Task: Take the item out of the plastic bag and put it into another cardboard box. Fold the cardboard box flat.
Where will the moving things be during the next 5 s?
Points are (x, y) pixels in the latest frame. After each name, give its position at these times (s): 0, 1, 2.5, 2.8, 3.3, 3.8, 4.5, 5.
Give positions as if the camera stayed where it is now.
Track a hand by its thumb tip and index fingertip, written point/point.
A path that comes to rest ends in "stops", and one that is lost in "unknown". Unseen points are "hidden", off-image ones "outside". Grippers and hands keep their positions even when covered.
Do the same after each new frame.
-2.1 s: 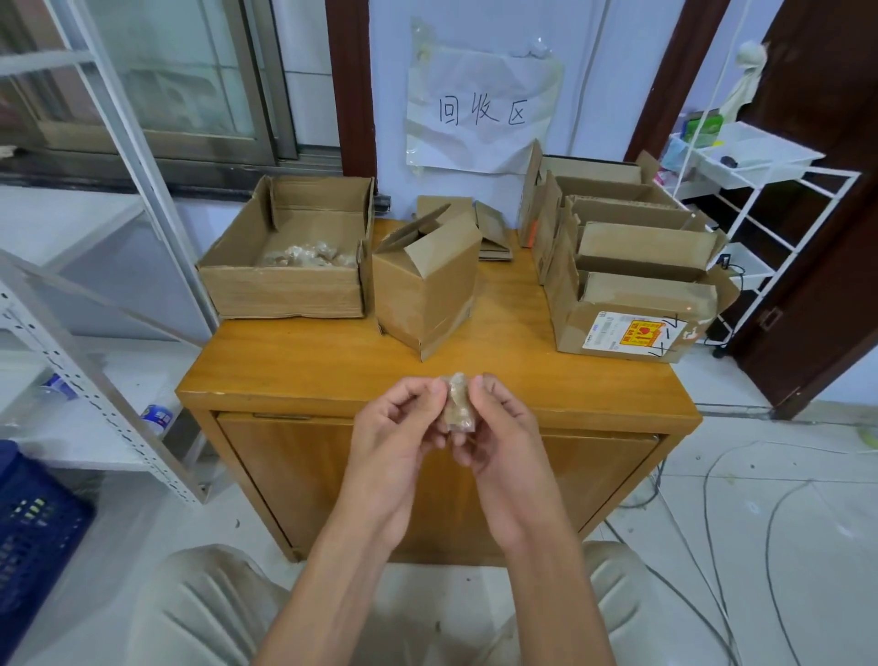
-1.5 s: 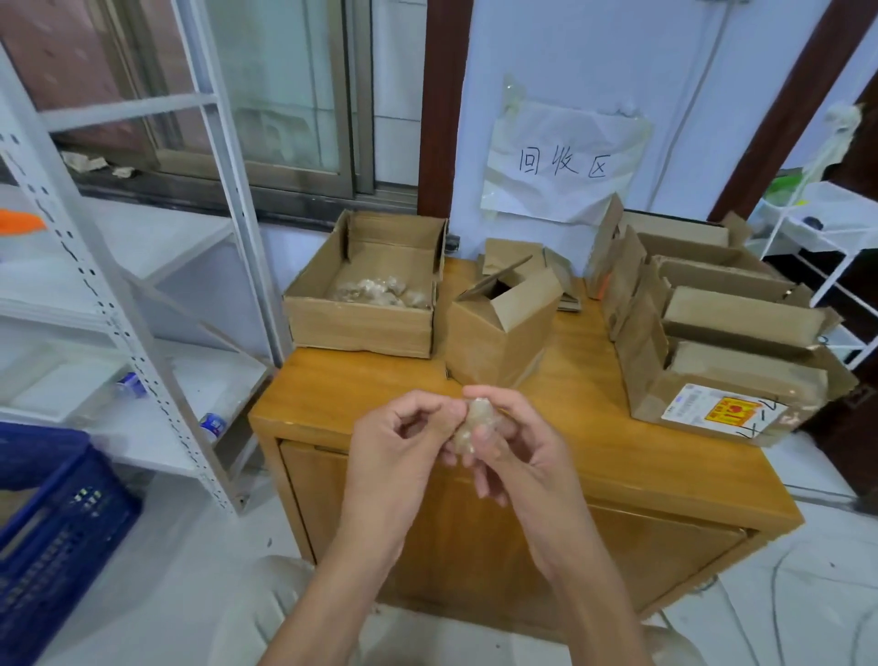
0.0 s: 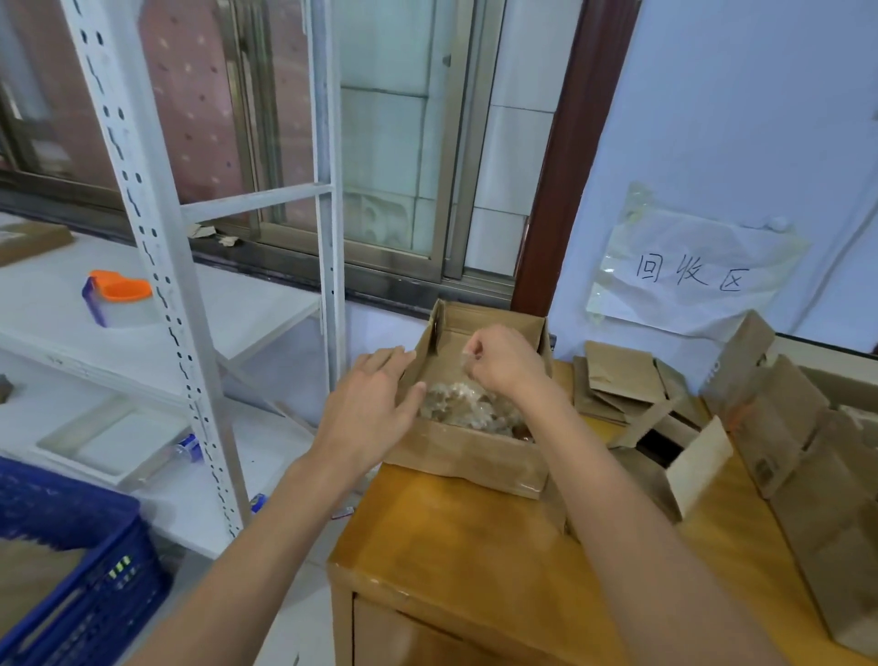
small plain cardboard box: (652, 467) (630, 489) (691, 534) (696, 543) (721, 539) (697, 535) (638, 579) (629, 527)
left hand: (422, 380)/(413, 349) (566, 430)/(608, 409) (765, 533)/(658, 445) (776, 606)/(685, 458) (803, 522)/(649, 416) (725, 546)/(669, 557) (658, 599)/(641, 533) (661, 532)/(648, 484)
right hand: (473, 363)/(465, 367) (637, 373)/(663, 378) (737, 493)/(756, 461) (722, 423)/(754, 466) (750, 407)/(800, 462) outside/(865, 576) (694, 580)/(697, 526) (665, 520)/(668, 482)

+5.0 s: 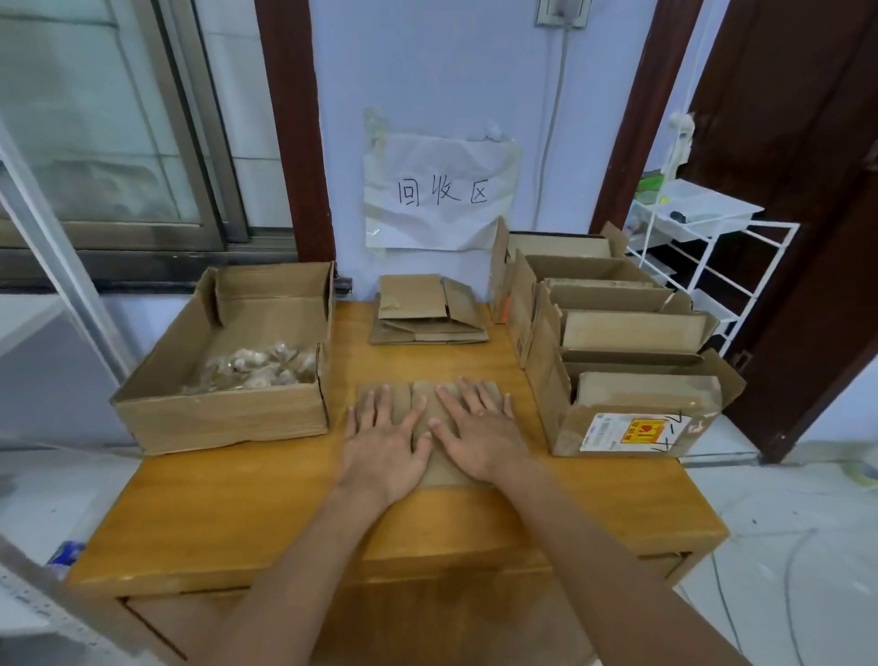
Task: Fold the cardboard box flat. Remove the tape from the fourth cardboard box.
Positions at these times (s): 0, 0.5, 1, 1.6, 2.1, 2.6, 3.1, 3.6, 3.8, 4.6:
small plain cardboard box: (427, 431) (431, 439) (429, 414) (429, 306) (427, 314) (425, 315) (428, 314) (430, 293) (443, 293) (427, 310)
cardboard box with yellow stickers and white label: (639, 409) (639, 409) (639, 409) (639, 409) (639, 409) (639, 409) (639, 409) (639, 409) (639, 409) (587, 428)
left hand: (427, 426)/(420, 390) (434, 443)/(425, 416) (416, 398)/(404, 375) (421, 304)/(400, 279) (421, 310)/(415, 293) (420, 312)/(414, 295) (420, 306)/(407, 310) (420, 305)/(413, 287) (449, 294)/(442, 266) (527, 466)/(504, 420)
right hand: (433, 415)/(441, 383) (437, 425)/(453, 393) (447, 407)/(453, 377) (447, 297)/(446, 287) (438, 306)/(445, 295) (439, 308)/(445, 294) (444, 309)/(451, 297) (451, 263)/(462, 261) (509, 237)/(515, 238) (579, 416)/(597, 420)

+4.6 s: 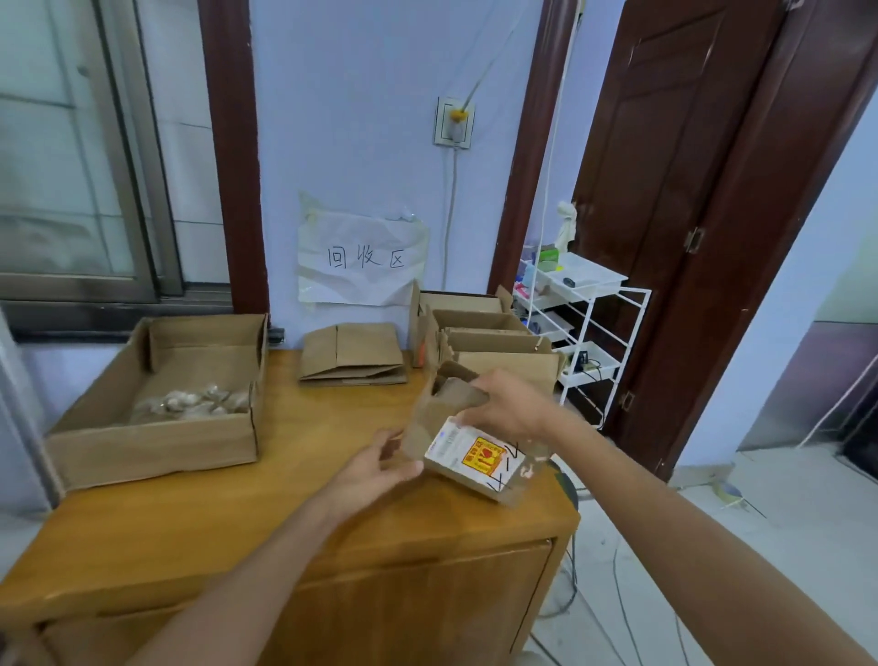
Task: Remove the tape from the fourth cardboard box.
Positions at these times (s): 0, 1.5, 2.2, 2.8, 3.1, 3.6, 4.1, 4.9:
cardboard box with yellow stickers and white label: (473, 439) (355, 450) (347, 448) stops
left hand: (421, 466)/(407, 435) (375, 486)/(348, 397) (374, 459)/(344, 381) (369, 451)/(338, 374) (372, 444)/(338, 371) (370, 439)/(339, 366) (372, 435)/(337, 364) (370, 457)/(342, 380)
right hand: (455, 421)/(468, 424) (387, 458)/(400, 458) (370, 447)/(381, 446) (387, 419)/(399, 425) (370, 435)/(379, 434) (379, 415)/(388, 424) (369, 411)/(385, 410) (369, 421)/(400, 437)

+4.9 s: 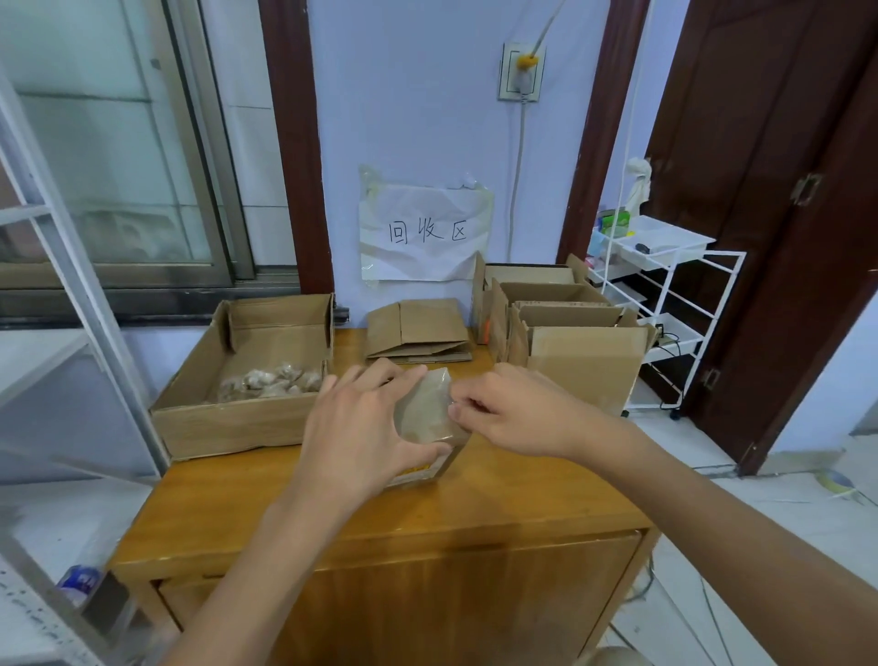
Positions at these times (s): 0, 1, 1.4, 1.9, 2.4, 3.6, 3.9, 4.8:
cardboard box with yellow stickers and white label: (420, 426) (428, 417) (461, 467) (440, 470) (464, 492) (450, 492) (455, 490) (443, 446)
left hand: (454, 441)/(420, 359) (460, 442)/(411, 368) (446, 379)/(438, 384) (434, 394)/(422, 400) (445, 407)/(420, 435) (395, 445)/(398, 448) (415, 432)/(406, 429) (399, 382)/(396, 431)
right hand: (450, 401)/(484, 419) (464, 389)/(471, 412) (453, 379)/(446, 382) (437, 397)/(433, 389) (448, 391)/(445, 421) (406, 429)/(402, 433) (417, 403)/(414, 415) (442, 453)/(439, 324)

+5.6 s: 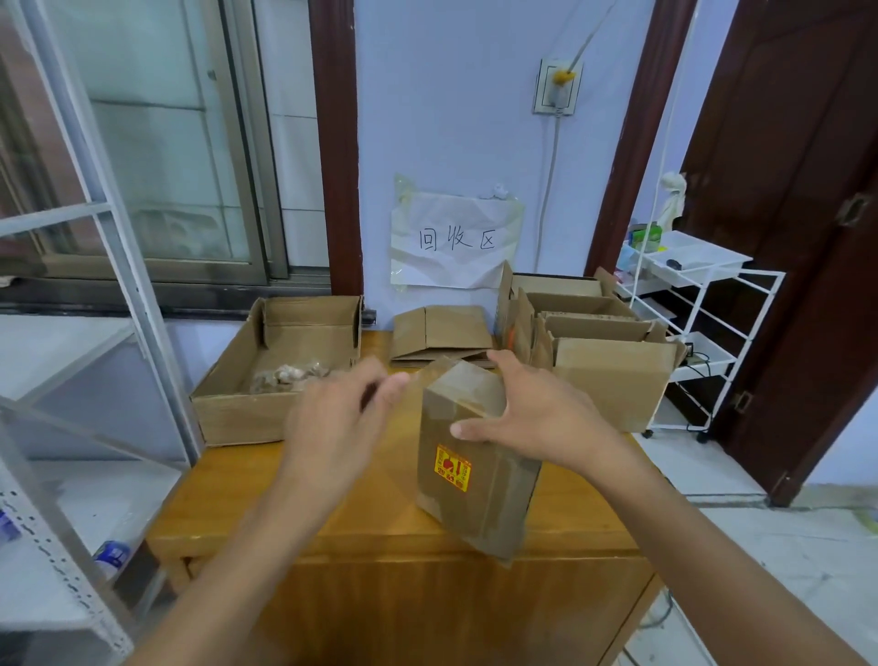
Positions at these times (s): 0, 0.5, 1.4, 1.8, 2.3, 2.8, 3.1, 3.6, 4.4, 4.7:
cardboard box with yellow stickers and white label: (476, 460) (435, 488) (448, 476) (448, 472) (447, 470) (455, 477) (455, 483) (452, 477) (447, 479) (440, 473)
strip of clear packing tape: hidden hidden (504, 435) (504, 427) (510, 415) (529, 423) (541, 451) (544, 448) (539, 454) (528, 443)
left hand: (411, 374)/(393, 406) (492, 403)/(447, 377) (482, 463)/(472, 404) (481, 452)/(470, 396) (478, 447)/(464, 394) (482, 463)/(470, 404) (506, 419)/(479, 394) (509, 424)/(481, 399) (509, 425)/(494, 387) (487, 452)/(475, 370)
right hand: (447, 429)/(483, 348) (483, 408)/(444, 363) (515, 440)/(528, 433) (509, 423)/(504, 424) (508, 425)/(503, 396) (523, 403)/(533, 375) (511, 419)/(504, 380) (522, 414)/(498, 372) (506, 421)/(526, 417) (499, 405)/(506, 405)

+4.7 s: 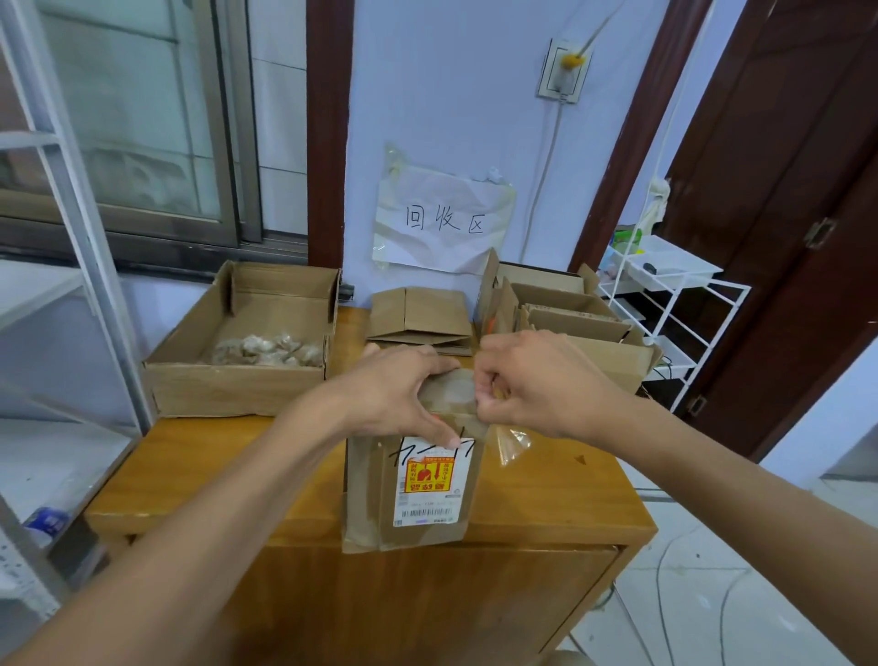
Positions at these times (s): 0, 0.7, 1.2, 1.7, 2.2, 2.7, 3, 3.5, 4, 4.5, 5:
cardboard box with yellow stickers and white label: (414, 463) (416, 464) (419, 466) (422, 467) (449, 422) (418, 438) (414, 451) (412, 448) (413, 417) (441, 393) (421, 434)
strip of clear packing tape: (509, 439) (516, 445) (512, 444) (515, 429) (517, 401) (486, 397) (487, 413) (521, 421) (503, 436) (524, 396) hidden
left hand: (465, 445)/(458, 359) (471, 451)/(464, 364) (475, 450)/(468, 364) (480, 450)/(468, 360) (484, 468)/(451, 362) (440, 496)/(408, 388) (435, 509)/(410, 396) (396, 519)/(363, 424) (408, 506)/(433, 480) (459, 447)/(442, 312) (444, 465)/(411, 359)
right hand: (482, 399)/(489, 399) (489, 401)/(498, 406) (463, 397)/(475, 401) (512, 363)/(500, 392) (529, 387)/(518, 409) (486, 424)/(489, 455) (515, 403)/(513, 434) (585, 400)/(546, 436) (488, 389)/(468, 396) (470, 448)/(501, 317) (472, 441)/(469, 412)

